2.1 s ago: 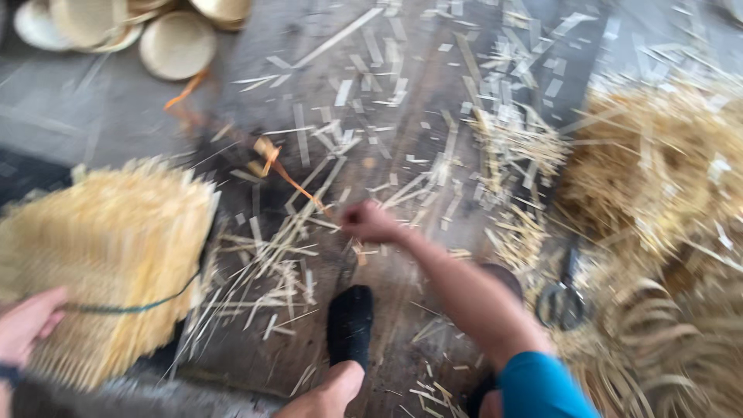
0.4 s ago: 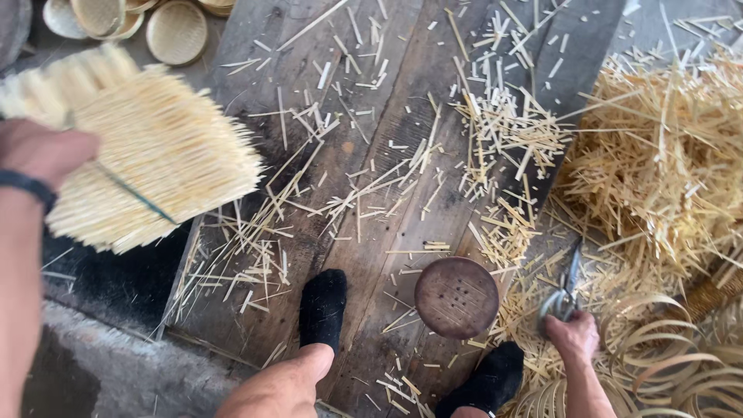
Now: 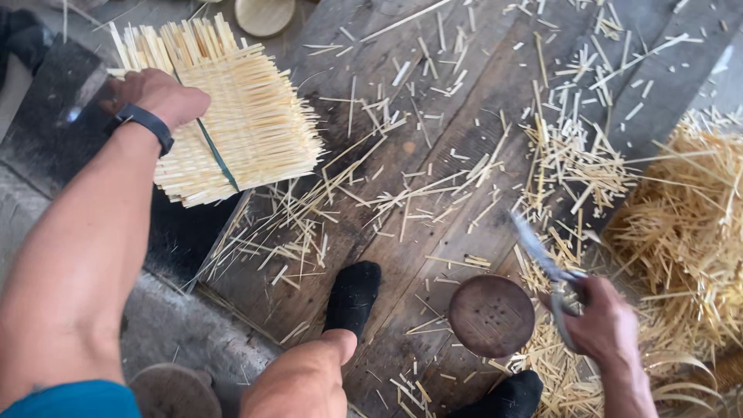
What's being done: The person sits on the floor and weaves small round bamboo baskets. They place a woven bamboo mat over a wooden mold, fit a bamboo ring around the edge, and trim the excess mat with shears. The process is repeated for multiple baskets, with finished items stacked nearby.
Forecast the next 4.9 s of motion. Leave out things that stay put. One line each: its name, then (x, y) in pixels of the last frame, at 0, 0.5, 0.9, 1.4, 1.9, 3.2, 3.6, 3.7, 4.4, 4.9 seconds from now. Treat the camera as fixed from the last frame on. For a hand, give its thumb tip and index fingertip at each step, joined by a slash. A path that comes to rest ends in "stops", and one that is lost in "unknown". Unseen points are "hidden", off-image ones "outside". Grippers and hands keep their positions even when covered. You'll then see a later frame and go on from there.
stack of woven bamboo mats: (226, 116) (201, 131) (199, 128) (210, 122) (208, 111) (319, 100) (323, 97) (330, 97) (353, 127) (353, 127)
metal shears with grey handles: (557, 279) (286, 216) (266, 212) (284, 205) (297, 188) (593, 318) outside outside (571, 413) (568, 402)
green binding strap: (214, 151) (169, 171) (154, 166) (160, 140) (160, 140) (219, 92) (244, 97) stops
left hand: (195, 104)/(150, 83) (200, 152)/(174, 156) (199, 140)/(186, 159) (221, 135)/(194, 145) (196, 92)/(195, 120) (209, 40)/(185, 27) (318, 163)/(287, 93) (308, 150)/(281, 102) outside (173, 2)/outside
right hand: (541, 302)/(571, 290) (308, 236)/(334, 213) (293, 229)/(324, 205) (303, 226)/(336, 204) (323, 207)/(352, 192) (604, 345)/(643, 351) (595, 413)/outside (578, 408)/outside (540, 400)/outside (542, 389)/(555, 413)

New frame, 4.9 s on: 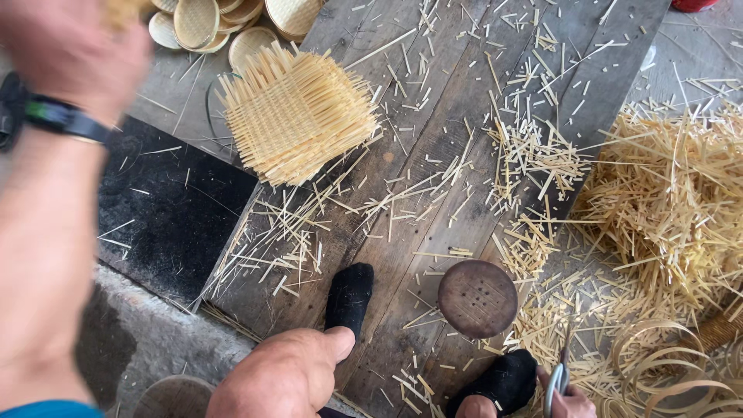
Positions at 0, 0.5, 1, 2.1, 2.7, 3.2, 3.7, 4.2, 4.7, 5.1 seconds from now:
metal shears with grey handles: (561, 369) (576, 339) stops
single woven bamboo mat: (125, 12) (291, 100) (290, 66) (294, 102) (291, 102) (300, 116) (323, 60) (514, 239) (483, 291) (484, 285)
left hand: (162, 50)/(132, 28) (311, 166)/(292, 138) (252, 91)/(248, 101) (296, 171)/(288, 122) (287, 152)/(278, 121) (235, 110)/(228, 112) (292, 12)/(281, 6) (462, 199)/(458, 196) (445, 276)/(441, 258) (443, 271)/(435, 266)
right hand: (538, 366)/(557, 391) (552, 356)/(571, 370) (549, 351)/(561, 353) (528, 347)/(531, 347) (527, 350)/(530, 351) (525, 353)/(528, 355) (534, 341)/(536, 341) (564, 323)/(546, 308) (508, 313)/(517, 304) (506, 306)/(516, 298)

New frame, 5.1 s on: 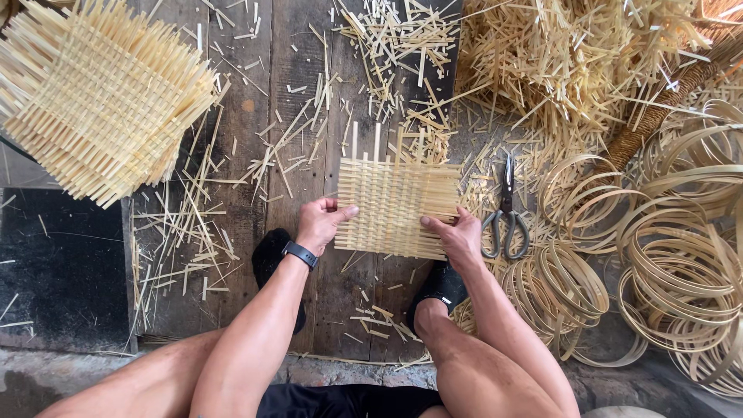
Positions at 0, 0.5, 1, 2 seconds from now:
single woven bamboo mat: (397, 207) (385, 204) (386, 203) (381, 208)
left hand: (354, 211)/(346, 208) (355, 219)/(333, 214) (375, 246)/(371, 250) (372, 253)/(368, 251)
right hand: (421, 221)/(431, 205) (411, 215)/(421, 199) (412, 216)/(421, 200) (457, 211)/(477, 205)

